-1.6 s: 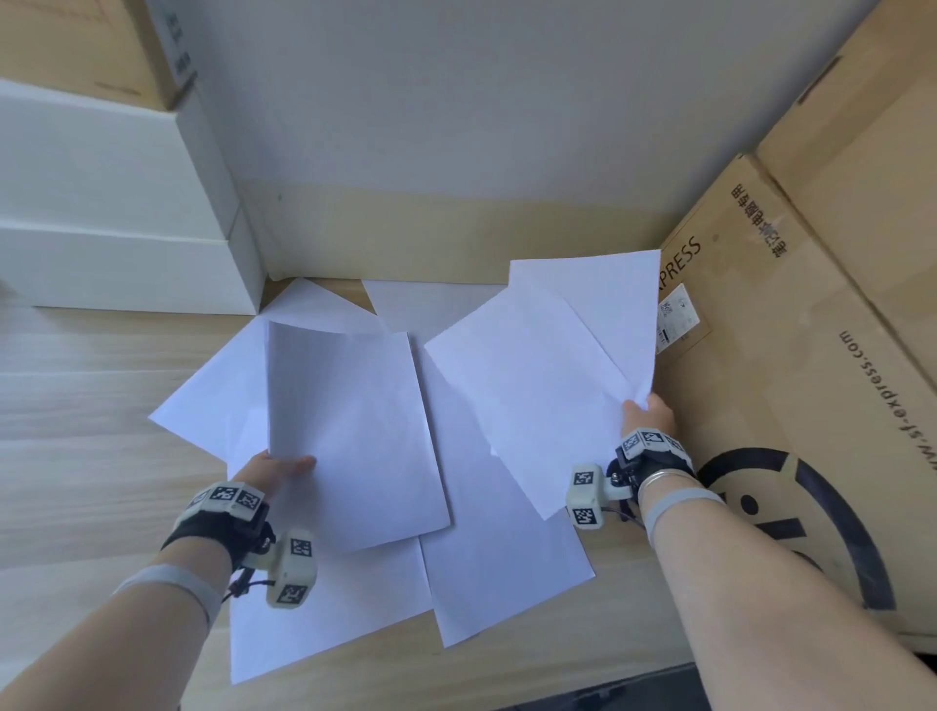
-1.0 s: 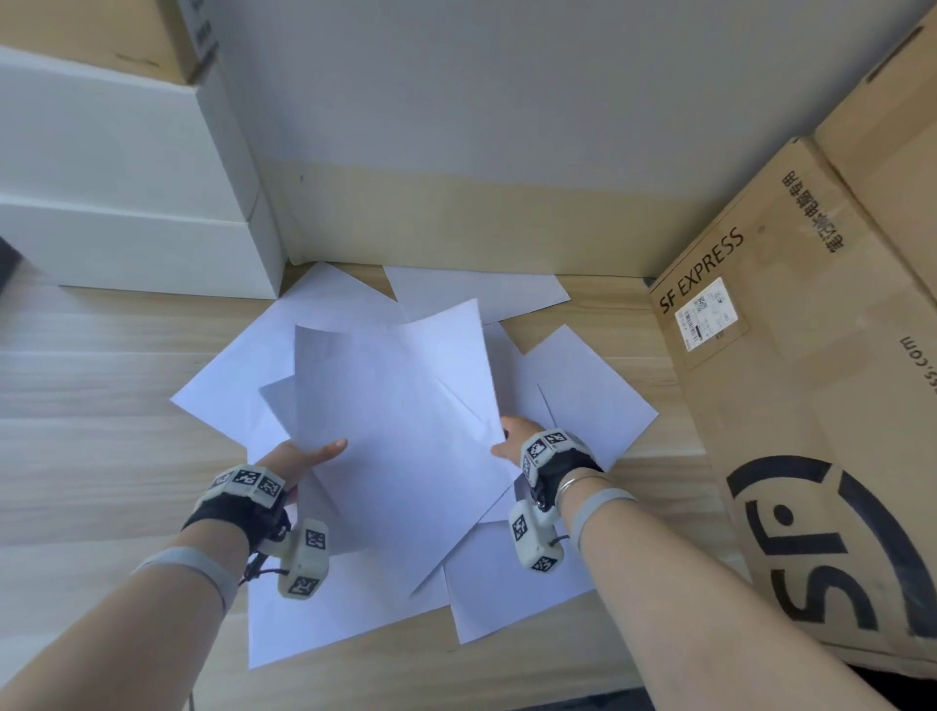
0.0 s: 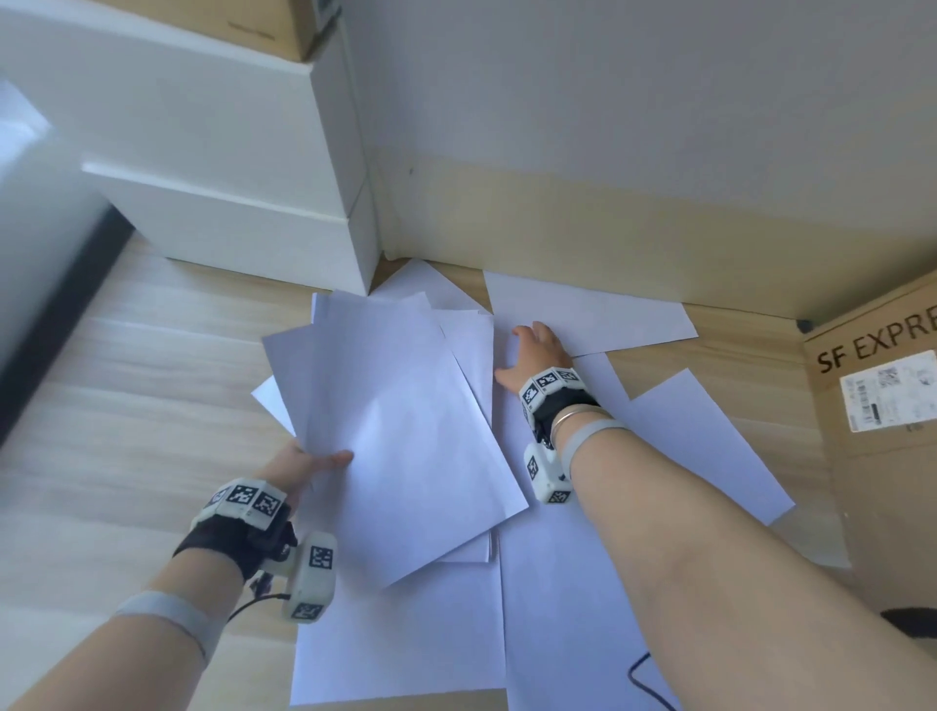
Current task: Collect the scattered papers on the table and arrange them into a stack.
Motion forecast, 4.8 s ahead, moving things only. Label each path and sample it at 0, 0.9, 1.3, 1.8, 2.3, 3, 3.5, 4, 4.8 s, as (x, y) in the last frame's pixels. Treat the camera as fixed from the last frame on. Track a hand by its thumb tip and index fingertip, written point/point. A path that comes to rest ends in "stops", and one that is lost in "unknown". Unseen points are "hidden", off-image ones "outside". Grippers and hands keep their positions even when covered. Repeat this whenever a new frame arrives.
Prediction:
stack of white papers: (392, 437) (402, 436) (406, 433) (434, 468) (434, 483) (441, 486) (441, 494) (445, 492) (437, 490)
white paper sheet: (586, 314) (587, 310) (581, 357) (598, 476) (598, 476) (602, 449) (613, 439) (730, 426) (703, 445)
white paper sheet: (571, 601) (571, 601) (571, 601) (571, 601) (571, 601) (575, 603) (597, 597) (653, 572) (635, 570)
left hand: (361, 458)/(347, 441) (361, 458)/(364, 442) (360, 455)/(364, 434) (389, 484)/(393, 468) (391, 501)/(392, 483) (399, 497)/(405, 487) (398, 507)/(400, 501) (398, 512)/(392, 506) (392, 508)/(378, 495)
right hand: (502, 370)/(518, 332) (557, 338)/(538, 326) (595, 415)/(561, 417) (677, 541)/(631, 544) (603, 525)/(672, 482) (629, 497)/(647, 485) (672, 485)/(682, 476) (796, 499)/(809, 488) (784, 490)/(784, 469)

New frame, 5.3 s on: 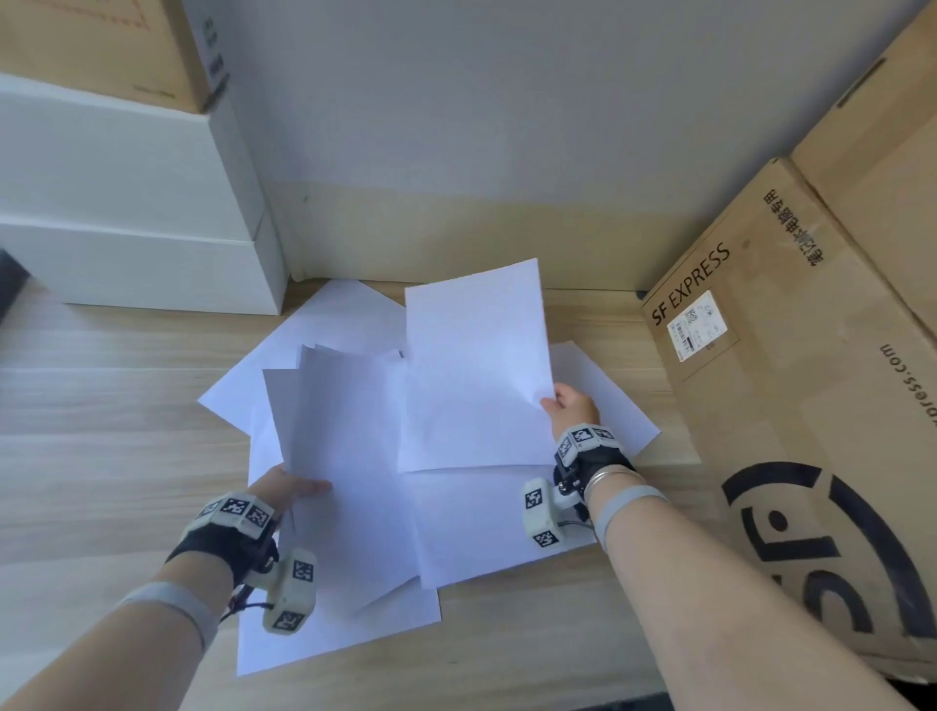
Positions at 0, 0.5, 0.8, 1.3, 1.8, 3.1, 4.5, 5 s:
stack of white papers: (348, 476) (362, 489) (319, 472) (262, 499) (274, 498) (331, 455) (346, 436) (340, 438)
white paper sheet: (476, 369) (357, 420) (312, 409) hidden hidden hidden hidden hidden
white paper sheet: (483, 520) (388, 581) (344, 582) hidden hidden hidden hidden hidden
white paper sheet: (337, 627) (337, 627) (337, 627) (399, 610) (403, 605) (478, 444) (491, 443) (497, 418)
left hand: (328, 494)/(323, 484) (334, 476)/(319, 485) (258, 478)/(256, 471) (191, 517)/(184, 515) (205, 512)/(201, 508) (272, 461)/(274, 458) (295, 440)/(297, 438) (287, 438)/(288, 436)
right hand: (547, 402)/(542, 400) (428, 441)/(434, 448) (444, 428)/(434, 423) (374, 474)/(392, 411) (369, 471)/(394, 402) (548, 402)/(564, 393) (483, 396)/(484, 367) (515, 362)/(511, 352)

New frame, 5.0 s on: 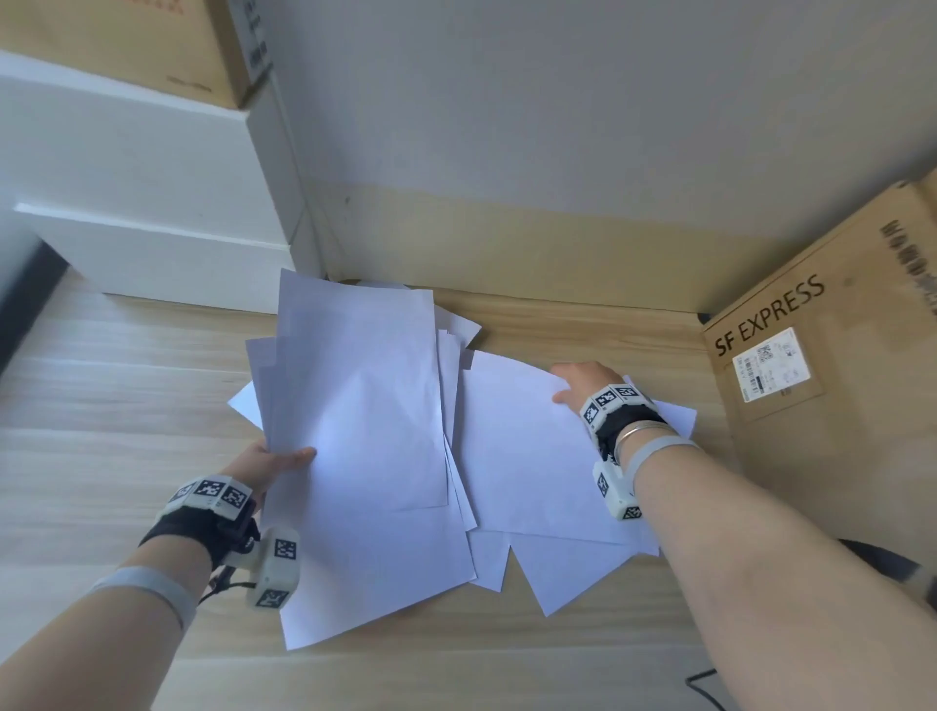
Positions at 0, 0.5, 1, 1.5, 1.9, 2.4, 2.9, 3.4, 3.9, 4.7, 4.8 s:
stack of white papers: (366, 457) (359, 462) (387, 468) (420, 446) (403, 437) (368, 447) (371, 450) (362, 461) (347, 476) (311, 470) (298, 475)
white paper sheet: (534, 452) (572, 420) (440, 427) hidden hidden hidden hidden hidden hidden hidden hidden
white paper sheet: (586, 557) (586, 557) (586, 557) (586, 557) (586, 557) (586, 557) (599, 489) (560, 513) (479, 443) hidden hidden
white paper sheet: (454, 323) (454, 323) (454, 323) (454, 323) (454, 323) (454, 323) (454, 323) (454, 323) (454, 323) (418, 325) (417, 330)
left hand: (311, 455)/(313, 451) (308, 461)/(306, 456) (338, 461)/(335, 451) (344, 387)/(376, 408) (344, 439)/(341, 420) (307, 449)/(311, 440) (315, 451)/(320, 444) (306, 460)/(310, 454) (294, 476)/(297, 466) (242, 482)/(241, 470) (228, 489)/(227, 473)
right hand: (559, 392)/(555, 379) (657, 381)/(651, 372) (517, 413)/(524, 404) (491, 408)/(514, 384) (533, 409)/(522, 409) (494, 422)/(515, 369) (563, 462)/(535, 416) (557, 435)/(543, 431) (542, 368)/(533, 368) (428, 402)/(412, 369) (415, 412)/(396, 379)

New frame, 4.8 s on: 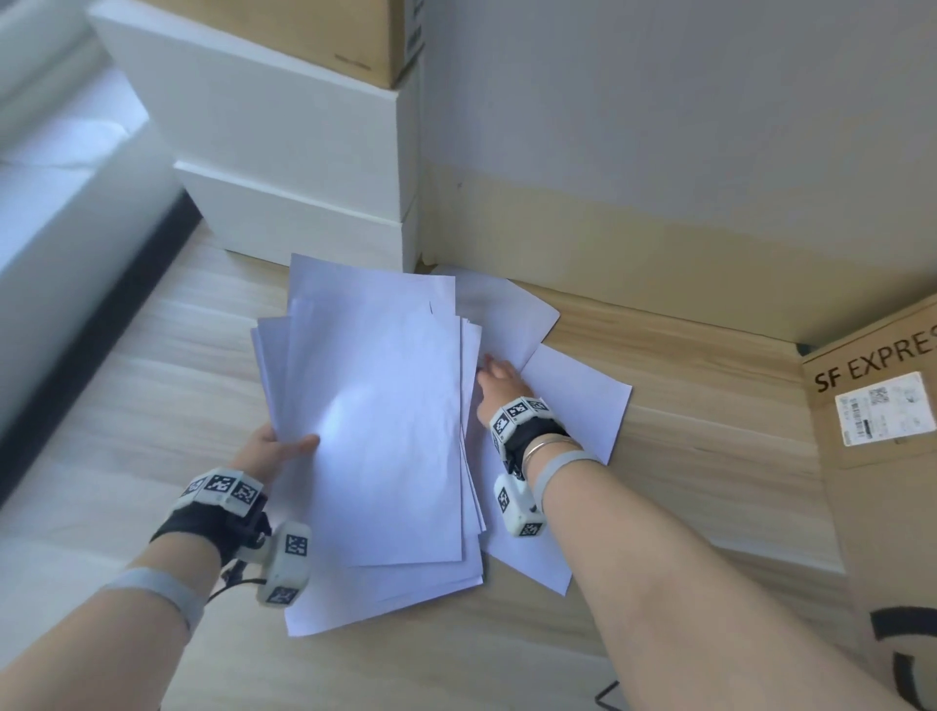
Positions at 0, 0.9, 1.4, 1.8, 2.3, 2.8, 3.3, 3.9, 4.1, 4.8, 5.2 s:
stack of white papers: (375, 443) (452, 461) (476, 454) (491, 452) (492, 457) (494, 463) (509, 440) (586, 308) (580, 313) (579, 333) (573, 343)
white paper sheet: (508, 320) (587, 470) (641, 446) (659, 466) (688, 457) (587, 454) hidden hidden hidden hidden hidden
white paper sheet: (571, 432) (725, 483) (702, 604) (697, 605) (682, 587) hidden hidden hidden hidden hidden hidden
left hand: (314, 444)/(313, 429) (398, 451)/(402, 446) (424, 441)/(428, 438) (442, 437)/(446, 436) (441, 438)/(445, 433) (449, 432)/(441, 426) (471, 430)/(456, 427) (529, 323)/(512, 303) (535, 290)/(505, 245) (500, 163)/(485, 178) (532, 294)/(504, 213)
right hand: (492, 400)/(475, 366) (593, 481)/(626, 437) (679, 451)/(709, 443) (686, 482)/(730, 473) (752, 475)/(752, 468) (650, 461)/(650, 453) (564, 443)/(610, 420) (636, 357)/(654, 337) (619, 356)/(648, 324) (614, 352)/(643, 335) (629, 349)/(651, 342)

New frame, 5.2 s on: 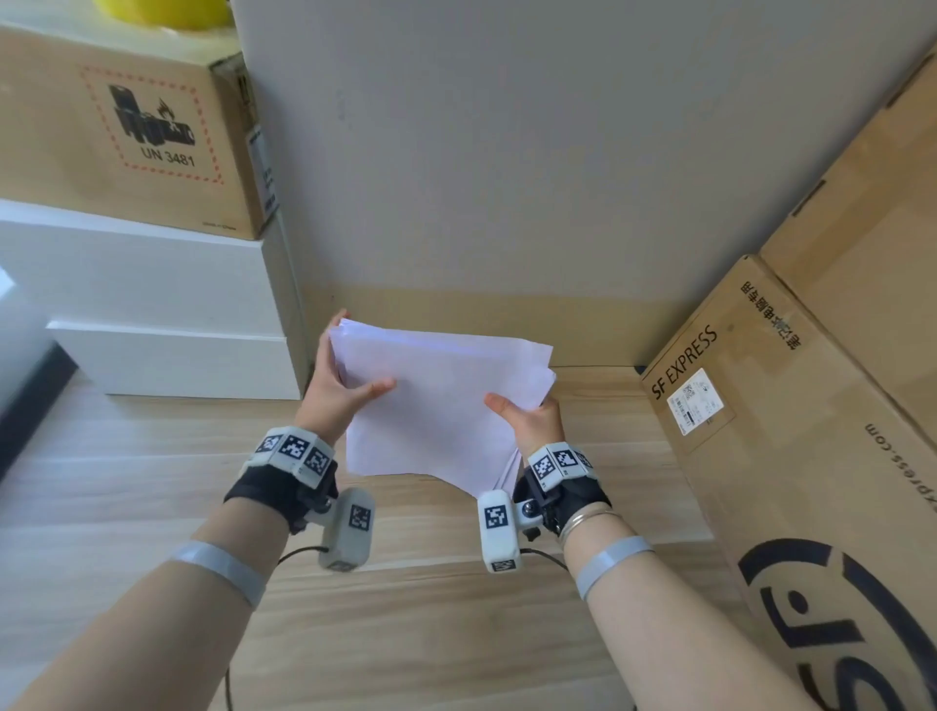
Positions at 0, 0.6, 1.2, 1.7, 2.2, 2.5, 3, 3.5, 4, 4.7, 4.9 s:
stack of white papers: (439, 403) (440, 409) (437, 409) (438, 411) (436, 409) (439, 412) (456, 419) (448, 457) (446, 451) (441, 421) (444, 419)
left hand: (396, 373)/(362, 317) (395, 388)/(377, 363) (405, 425)/(392, 405) (390, 419)/(387, 418) (393, 415)/(381, 428) (332, 458)/(325, 452) (388, 450)/(379, 432) (391, 498)/(374, 474) (381, 492)/(372, 482) (404, 410)/(400, 415) (387, 421)/(385, 425)
right hand: (485, 398)/(496, 389) (538, 341)/(538, 328) (474, 410)/(489, 389) (483, 386)/(497, 370) (473, 379)/(486, 376) (518, 391)/(527, 393) (509, 472)/(520, 458) (500, 504)/(515, 496) (508, 489)/(516, 496) (519, 386)/(520, 392) (517, 382)/(525, 342)

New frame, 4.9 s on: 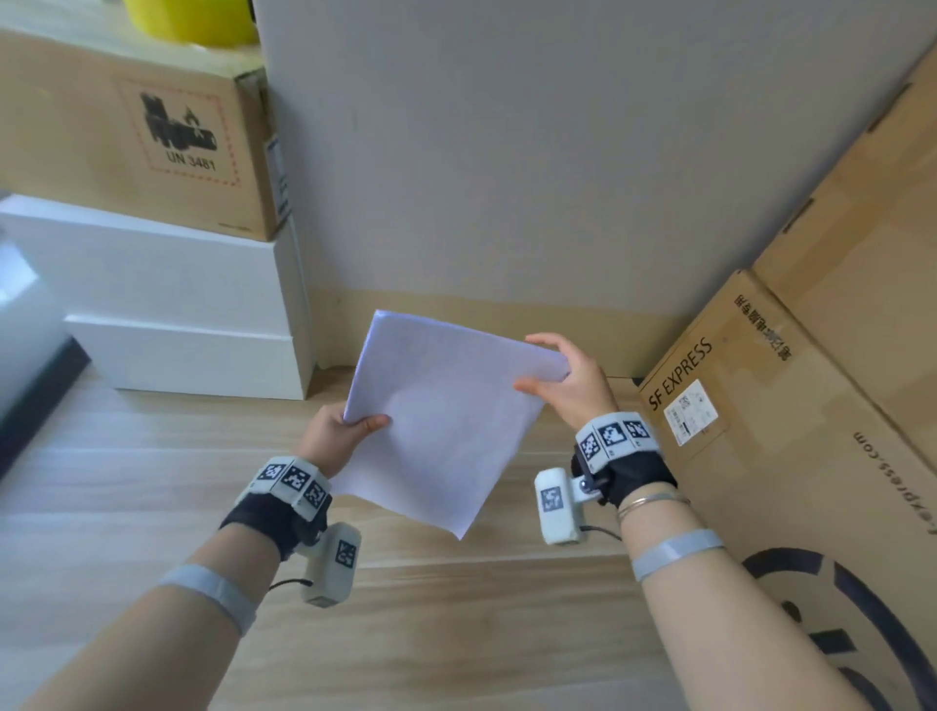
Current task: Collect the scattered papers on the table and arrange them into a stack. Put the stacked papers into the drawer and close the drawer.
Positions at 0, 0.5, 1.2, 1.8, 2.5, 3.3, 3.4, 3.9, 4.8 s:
stack of white papers: (442, 416) (433, 441) (429, 443) (425, 437) (431, 449) (395, 630) (380, 664) outside outside
left hand: (387, 417)/(385, 420) (384, 445)/(377, 424) (386, 434)/(376, 419) (350, 370)/(365, 369) (385, 476)/(373, 463) (350, 675)/(332, 651) outside/(314, 696) outside outside
right hand: (514, 382)/(523, 343) (480, 429)/(493, 416) (466, 453)/(483, 438) (459, 451)/(475, 441) (449, 483)/(467, 470) (439, 629)/(475, 602) (425, 662)/(468, 625) outside outside

